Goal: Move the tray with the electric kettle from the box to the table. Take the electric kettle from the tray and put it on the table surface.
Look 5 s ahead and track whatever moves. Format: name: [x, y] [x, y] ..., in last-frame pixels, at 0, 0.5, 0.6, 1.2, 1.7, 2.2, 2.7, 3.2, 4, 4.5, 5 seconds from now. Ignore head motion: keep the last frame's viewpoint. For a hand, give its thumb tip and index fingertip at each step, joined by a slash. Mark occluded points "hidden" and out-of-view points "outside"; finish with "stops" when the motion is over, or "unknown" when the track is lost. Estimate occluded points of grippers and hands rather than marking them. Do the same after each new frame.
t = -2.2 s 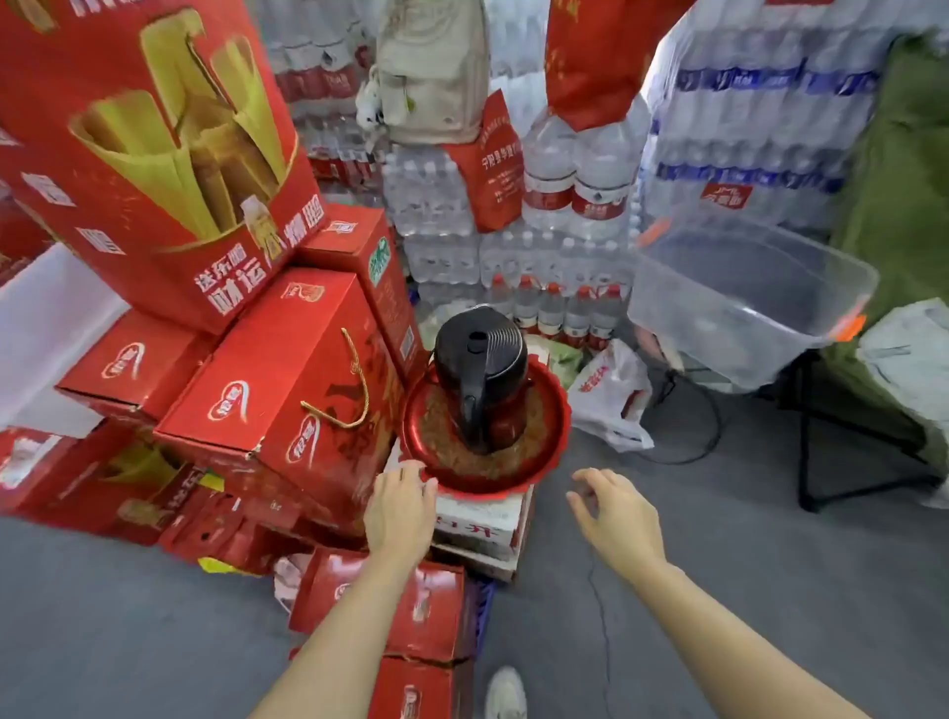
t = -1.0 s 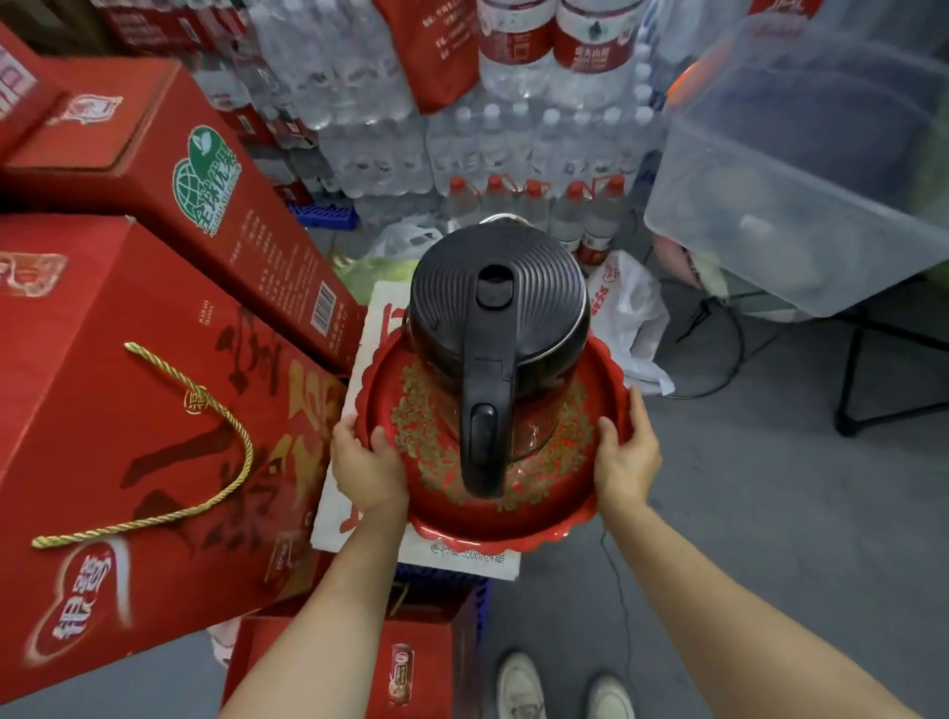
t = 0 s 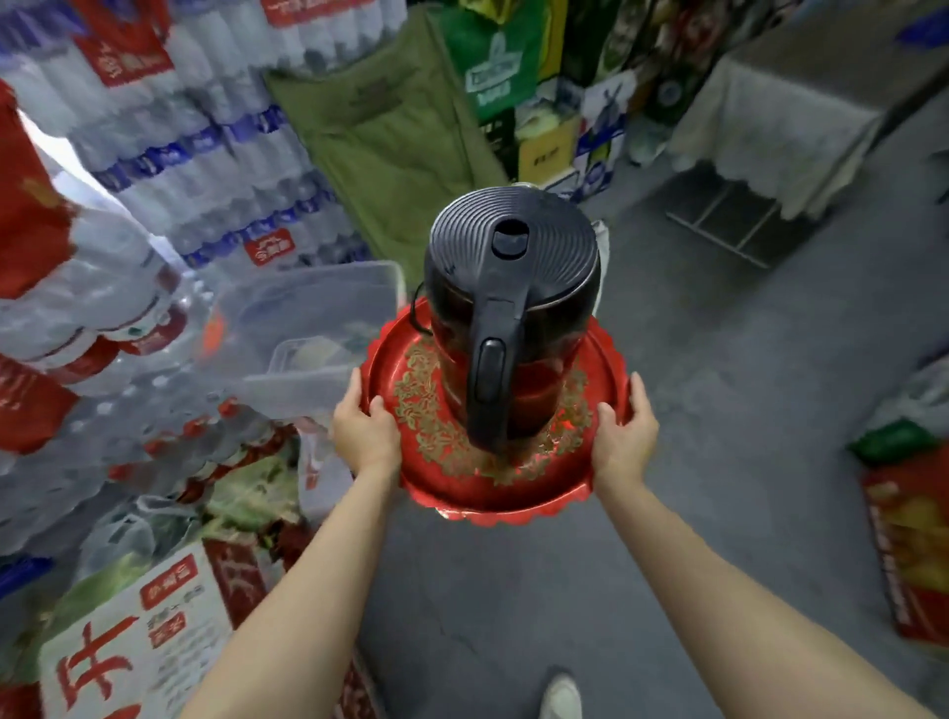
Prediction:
red round tray: [494, 415] [681, 276] [700, 250] [871, 153] [942, 73] outside [934, 20] [890, 16] [841, 33] [838, 41] [872, 6]
red and black electric kettle: [509, 311] [731, 173] [757, 149] outside outside outside outside outside [839, 2] [838, 9] outside
left hand: [375, 403]/[356, 373] [576, 239]/[570, 211] [601, 214]/[594, 190] [779, 120]/[775, 100] [855, 51]/[854, 34] [899, 19]/[894, 4] [870, 7]/outside [835, 5]/outside [796, 24]/[780, 28] [783, 44]/[773, 38] outside
right hand: [606, 408]/[634, 376] [789, 292]/[824, 273] [810, 270]/[847, 253] outside outside outside outside outside [895, 24]/[901, 19] [898, 29]/[903, 26] outside

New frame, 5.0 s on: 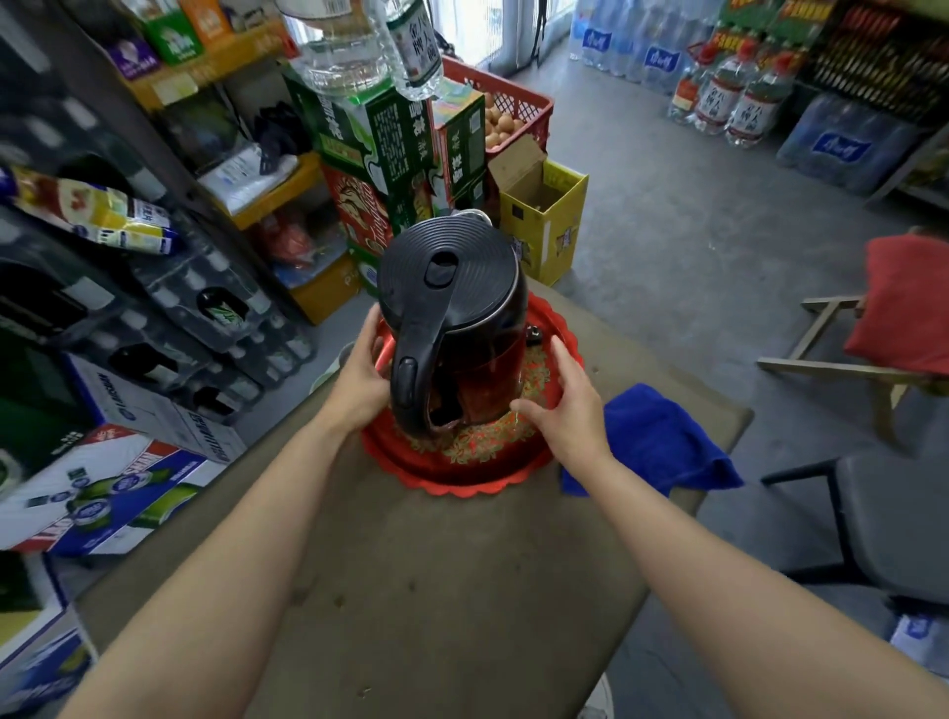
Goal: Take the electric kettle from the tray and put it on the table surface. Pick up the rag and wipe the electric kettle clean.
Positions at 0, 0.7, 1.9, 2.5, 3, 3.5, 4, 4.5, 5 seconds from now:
red and black electric kettle: [454, 323] [457, 310] [202, 569] [206, 580] [193, 566] stops
blue rag: [661, 443] [661, 443] [661, 443] [661, 443] [628, 446] [651, 447] [623, 544] outside outside
left hand: [416, 357]/[397, 314] [446, 387]/[392, 327] outside/[132, 641] [190, 697]/[104, 666] [578, 514]/[585, 477] [625, 414]/[628, 416] [543, 508]/[525, 449] outside outside
right hand: [511, 399]/[557, 336] [465, 362]/[520, 288] [236, 637]/[310, 499] [434, 587]/[429, 519] [664, 504]/[647, 449] [640, 485]/[638, 447] [628, 525]/[584, 496] [408, 538]/[362, 558] outside

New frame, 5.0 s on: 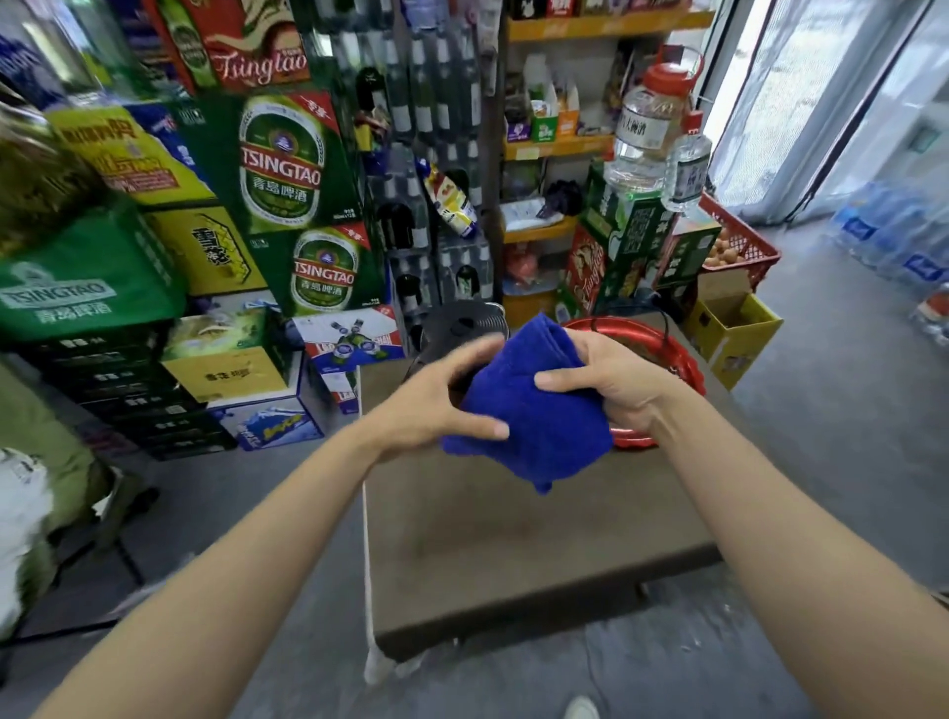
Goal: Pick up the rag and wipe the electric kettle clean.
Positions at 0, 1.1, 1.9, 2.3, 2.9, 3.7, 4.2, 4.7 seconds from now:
red and black electric kettle: [457, 338] [467, 364] [462, 306] [444, 317] [424, 251] [432, 262] [439, 278] [411, 155]
blue rag: [534, 403] [542, 429] [498, 346] [475, 239] [482, 286] [497, 200] [455, 147] [495, 286]
left hand: [512, 428]/[513, 342] [440, 385]/[410, 356] [422, 253]/[400, 244] [376, 225]/[354, 214] [376, 192]/[346, 170] [259, 162]/[256, 171] [266, 139]/[267, 137] [215, 123]/[229, 124]
right hand: [536, 387]/[517, 356] [550, 409]/[536, 411] [463, 376]/[467, 339] [454, 254]/[481, 208] [420, 330]/[410, 277] [479, 150]/[448, 182] [435, 139]/[437, 63] [551, 230]/[515, 208]

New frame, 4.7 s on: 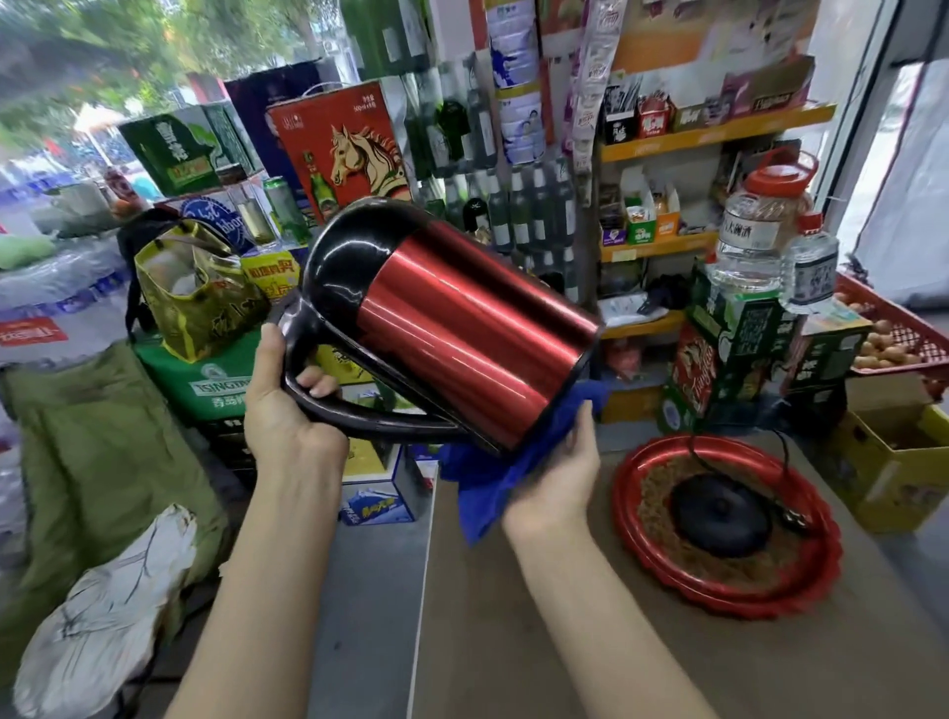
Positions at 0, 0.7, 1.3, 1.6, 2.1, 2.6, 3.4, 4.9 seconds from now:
red and black electric kettle: [445, 326] [441, 356] [434, 386] [413, 374] [469, 418] [492, 424] [524, 488] [515, 530]
blue rag: [512, 452] [484, 340] [482, 396] [475, 422] [562, 431] [559, 462] [652, 626] [476, 466]
left hand: [284, 325]/[286, 333] [366, 298]/[339, 288] [385, 350]/[356, 319] [331, 345]/[311, 313] [357, 364]/[343, 341] [453, 390]/[418, 372] [572, 495]/[529, 473] [515, 486]/[505, 441]
right hand: [579, 392]/[542, 371] [428, 338]/[428, 282] [447, 401]/[459, 341] [431, 432]/[449, 371] [552, 376]/[526, 399] [544, 455]/[564, 427] [676, 567]/[635, 575] [565, 455]/[573, 436]

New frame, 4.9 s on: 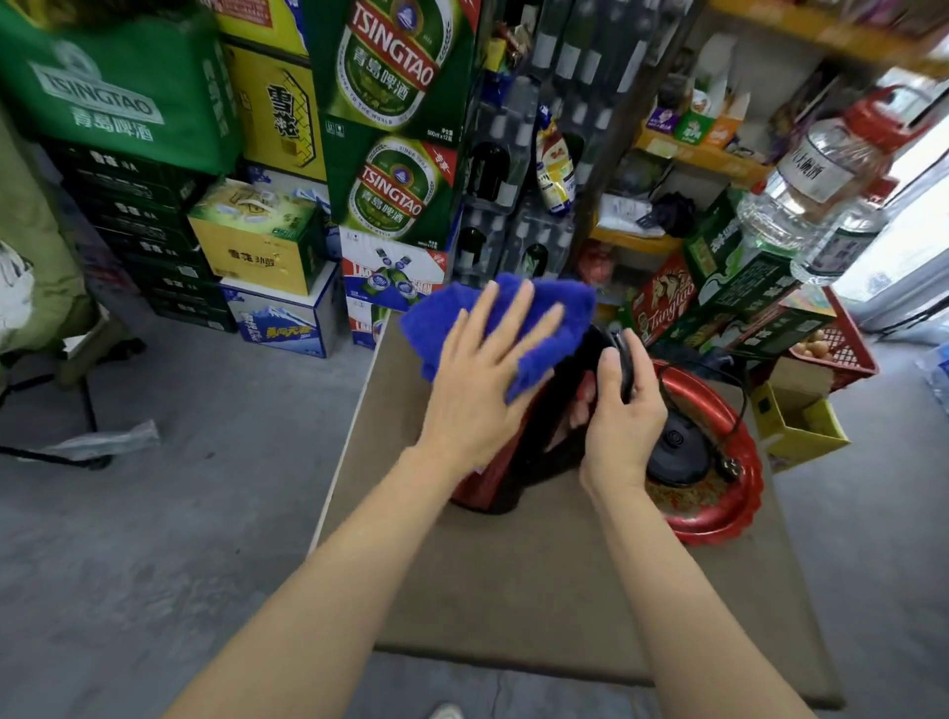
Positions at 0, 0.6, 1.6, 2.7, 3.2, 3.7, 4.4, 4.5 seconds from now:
red and black electric kettle: [512, 415] [520, 390] [497, 348] [520, 231] [528, 144] [535, 103] [482, 231] [472, 237]
blue rag: [497, 326] [547, 278] [487, 123] [409, 397] [307, 228] [444, 286] [434, 180] [433, 135]
left hand: [542, 366]/[548, 307] [580, 340]/[608, 270] [507, 130]/[486, 56] [339, 313]/[404, 300] [375, 284]/[327, 177] [491, 363]/[532, 295] [478, 235]/[472, 131] [438, 112]/[430, 62]
right hand: [615, 350]/[626, 329] [689, 293]/[682, 273] [732, 239]/[702, 192] [790, 201]/[733, 205] [831, 126]/[772, 152] [836, 2]/[771, 33] [702, 140]/[719, 85] [693, 148]/[708, 102]

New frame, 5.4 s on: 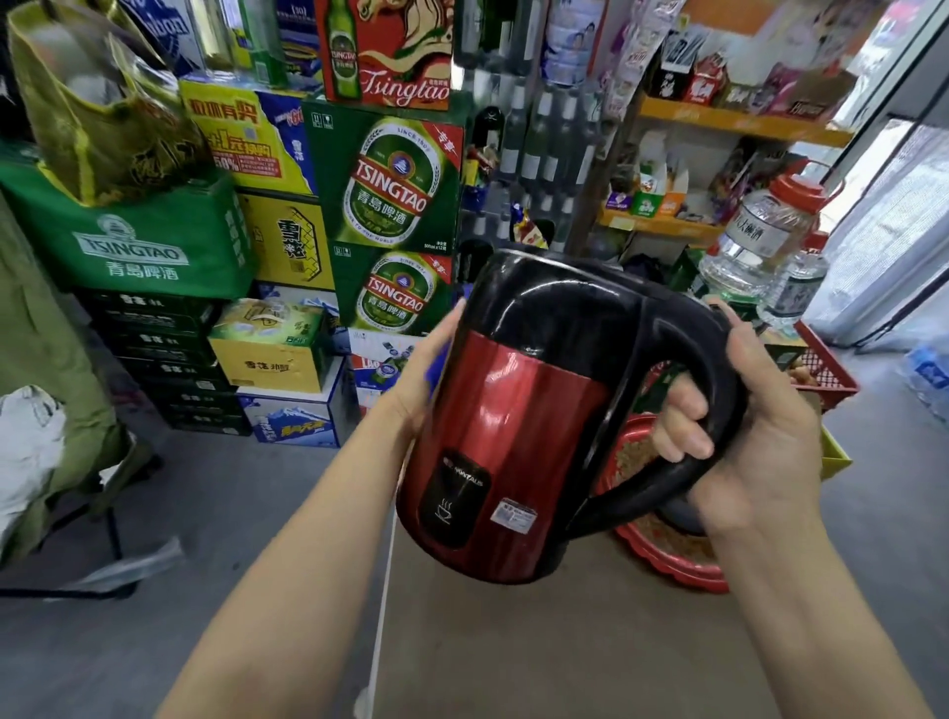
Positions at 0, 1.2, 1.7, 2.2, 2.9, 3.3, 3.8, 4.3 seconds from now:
red and black electric kettle: [534, 415] [531, 433] [553, 449] [556, 465] [556, 454] [557, 457] [557, 458] [575, 480]
blue rag: [442, 356] [470, 567] [451, 585] [529, 630] [547, 411] [574, 499] [585, 505] [594, 517]
left hand: [462, 306]/[513, 330] [441, 531]/[464, 526] [424, 543]/[457, 548] [502, 581]/[525, 581] [545, 518]/[529, 450] [524, 525]/[531, 447] [602, 438]/[543, 385] [580, 519]/[545, 426]
right hand: [732, 327]/[688, 292] [589, 418]/[613, 400] [534, 488]/[566, 460] [504, 624]/[535, 554] [541, 409]/[540, 382] [573, 493]/[604, 474] [586, 481]/[610, 466] [628, 503]/[588, 479]

